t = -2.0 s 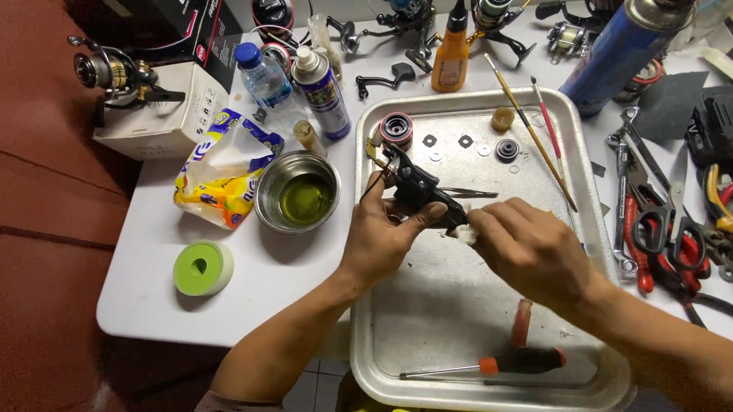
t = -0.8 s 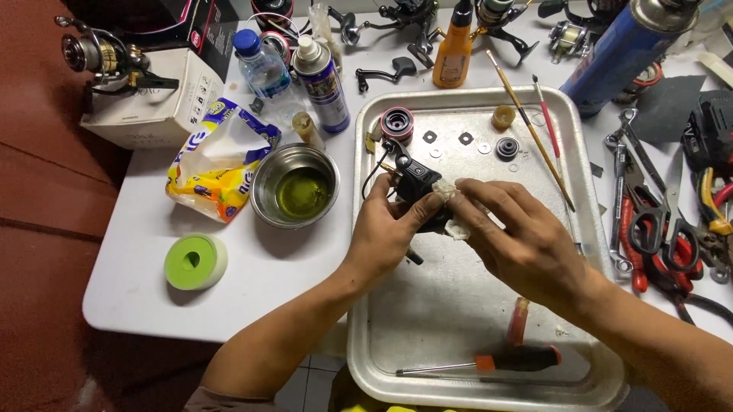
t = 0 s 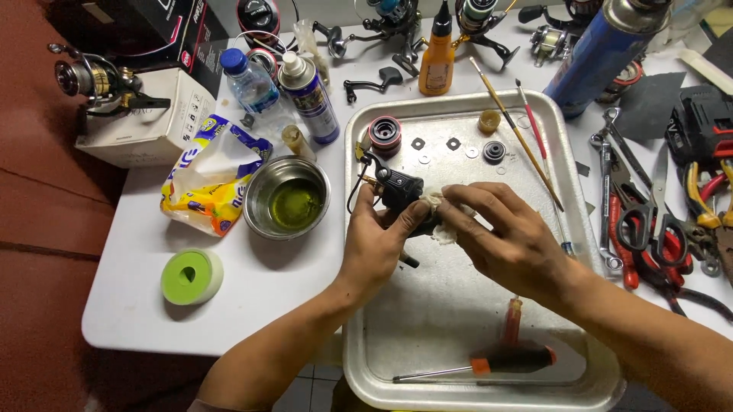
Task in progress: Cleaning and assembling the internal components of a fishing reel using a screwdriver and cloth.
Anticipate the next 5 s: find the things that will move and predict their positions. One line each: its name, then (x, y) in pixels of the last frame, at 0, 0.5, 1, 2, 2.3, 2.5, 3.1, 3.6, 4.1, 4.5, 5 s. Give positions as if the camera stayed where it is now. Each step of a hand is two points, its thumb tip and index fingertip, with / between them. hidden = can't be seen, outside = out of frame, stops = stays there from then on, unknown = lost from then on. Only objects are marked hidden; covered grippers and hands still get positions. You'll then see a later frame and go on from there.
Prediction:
black spinning reel body: (400, 193) (400, 194) (402, 194) (401, 194) (406, 190) (401, 187) (406, 201) (413, 202) (411, 202) (408, 202) (406, 199)
crumpled white cloth: (439, 217) (440, 215) (444, 214) (444, 215) (472, 210) (483, 173) (439, 216) (434, 215) (412, 235) (480, 195) (475, 209)
left hand: (424, 201)/(398, 187) (429, 203)/(400, 188) (426, 202)/(400, 191) (429, 205)/(405, 191) (406, 189)/(399, 185) (408, 195)/(389, 180) (445, 227)/(416, 187) (412, 203)/(416, 195) (383, 188)/(413, 195) (384, 197)/(401, 185) (401, 215)/(397, 183)
right hand: (452, 214)/(432, 205) (460, 206)/(433, 199) (454, 209)/(433, 201) (448, 223)/(431, 207) (481, 215)/(468, 203) (492, 187)/(475, 159) (456, 220)/(450, 219) (440, 233)/(429, 234) (441, 246)/(426, 250) (494, 209)/(498, 177) (463, 227)/(467, 211)

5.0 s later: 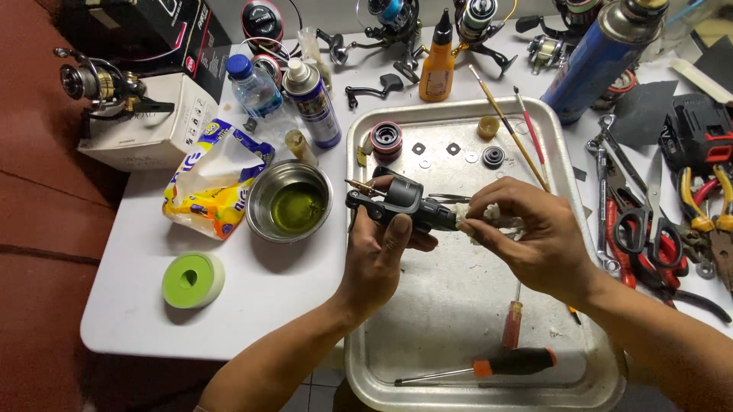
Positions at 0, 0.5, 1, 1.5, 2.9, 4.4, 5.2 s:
black spinning reel body: (409, 205) (409, 205) (408, 205) (414, 212) (402, 201) (414, 211) (422, 222)
crumpled white cloth: (476, 215) (451, 222) (447, 220) (502, 236) (500, 239) (478, 254) (473, 254)
left hand: (405, 221)/(400, 190) (409, 220)/(408, 195) (409, 217)/(405, 193) (406, 235)/(403, 186) (381, 216)/(388, 185) (410, 222)/(412, 199) (440, 246)/(417, 202)
right hand: (465, 233)/(469, 217) (458, 244)/(452, 221) (458, 235)/(447, 220) (467, 247)/(465, 212) (471, 218)/(472, 219) (465, 244)/(467, 239) (458, 235)/(467, 233)

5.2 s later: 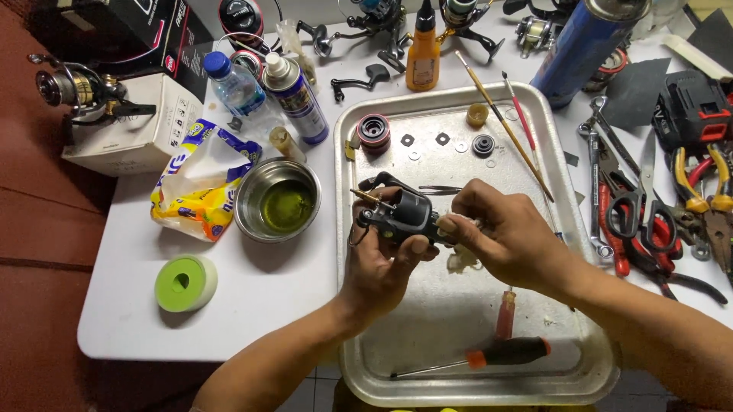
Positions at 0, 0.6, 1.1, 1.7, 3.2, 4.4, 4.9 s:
black spinning reel body: (407, 216) (424, 235) (428, 235) (423, 232) (426, 245) (397, 228) (382, 221)
crumpled white cloth: (460, 246) (479, 274) (478, 267) (475, 263) (465, 275) (447, 242) (421, 232)
left hand: (424, 241)/(402, 195) (437, 262)/(424, 209) (415, 248)/(436, 206) (423, 250)/(433, 211) (411, 271)/(435, 214) (393, 248)/(402, 187) (384, 244)/(384, 188)
right hand: (444, 227)/(454, 225) (456, 267)/(463, 263) (450, 257)/(462, 262) (450, 271)/(459, 242) (441, 281)/(461, 248) (443, 239)/(436, 233) (445, 250)/(425, 221)

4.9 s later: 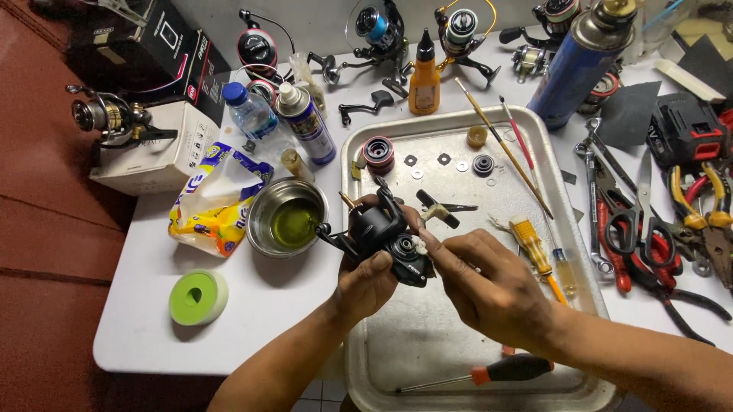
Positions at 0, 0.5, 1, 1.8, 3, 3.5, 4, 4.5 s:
black spinning reel body: (384, 235) (388, 251) (393, 239) (415, 213) (413, 215) (414, 214) (413, 219) (418, 221)
crumpled white cloth: (420, 245) (435, 247) (449, 248) (459, 266) (408, 257) (440, 253) (449, 232) (443, 238)
left hand: (386, 256)/(386, 205) (392, 285)/(391, 217) (395, 269)/(395, 207) (426, 250)/(404, 201) (381, 223)/(438, 219) (395, 239)/(437, 225) (395, 245)/(404, 205) (390, 230)/(415, 197)
right hand: (444, 263)/(424, 235) (448, 281)/(423, 248) (445, 270)/(427, 231) (454, 238)/(441, 231) (415, 270)/(418, 255) (433, 241)/(443, 235) (459, 219)/(463, 207) (443, 240)/(444, 224)

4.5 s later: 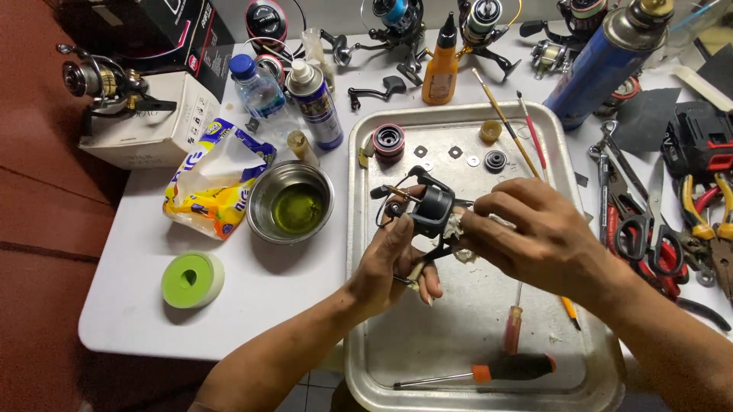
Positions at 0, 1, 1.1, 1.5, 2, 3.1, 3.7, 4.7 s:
black spinning reel body: (433, 214) (419, 204) (420, 202) (425, 210) (429, 206) (436, 217) (435, 221) (417, 224)
crumpled white cloth: (459, 233) (454, 223) (465, 216) (450, 222) (421, 237) (461, 188) (458, 255) (461, 217)
left hand: (406, 222)/(429, 189) (373, 205)/(406, 177) (369, 206)/(403, 178) (384, 214)/(418, 185) (380, 212)/(421, 195) (430, 253)/(419, 195) (426, 268)/(417, 186) (407, 225)/(433, 193)
right hand: (459, 235)/(462, 219) (474, 222)/(464, 217) (476, 210)/(472, 206) (463, 226)/(461, 209) (445, 241)/(445, 243) (474, 217)/(475, 206) (467, 249)/(449, 215) (461, 246)/(438, 234)

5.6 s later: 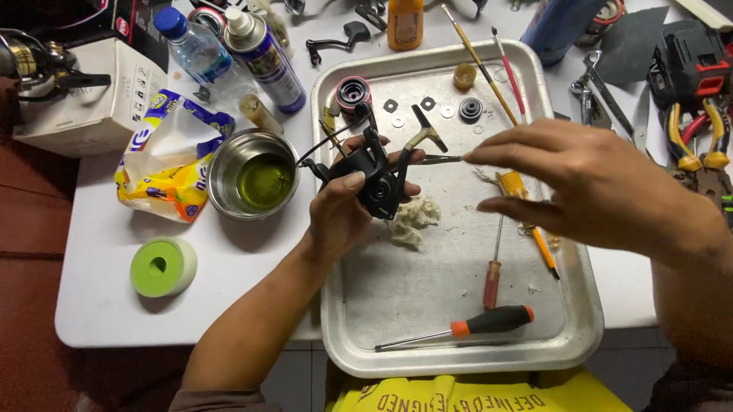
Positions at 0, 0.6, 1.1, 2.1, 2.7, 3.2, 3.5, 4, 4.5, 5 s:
black spinning reel body: (369, 177) (374, 181) (376, 187) (301, 132) (347, 140) (276, 115) (269, 112) (260, 109) (265, 118) (278, 124)
yellow screwdriver: (520, 200) (522, 213) (533, 206) (514, 94) (489, 125) (441, 183) (367, 218) (349, 215) (357, 210) (350, 210)
left hand: (363, 179)/(384, 141) (359, 185)/(387, 146) (357, 175)/(397, 152) (278, 129)/(312, 102) (328, 134)/(359, 119) (241, 117)/(276, 87) (235, 113)/(272, 86) (227, 114)/(265, 83) (236, 121)/(272, 88) (253, 121)/(282, 93)
right hand: (490, 211)/(470, 161) (501, 191)/(544, 179) (510, 191)/(531, 178) (562, 111)/(530, 104) (511, 166)/(504, 152) (459, 228)/(450, 211) (399, 242)/(380, 222) (379, 232)/(376, 224) (386, 234)/(379, 214) (394, 227)/(379, 217)

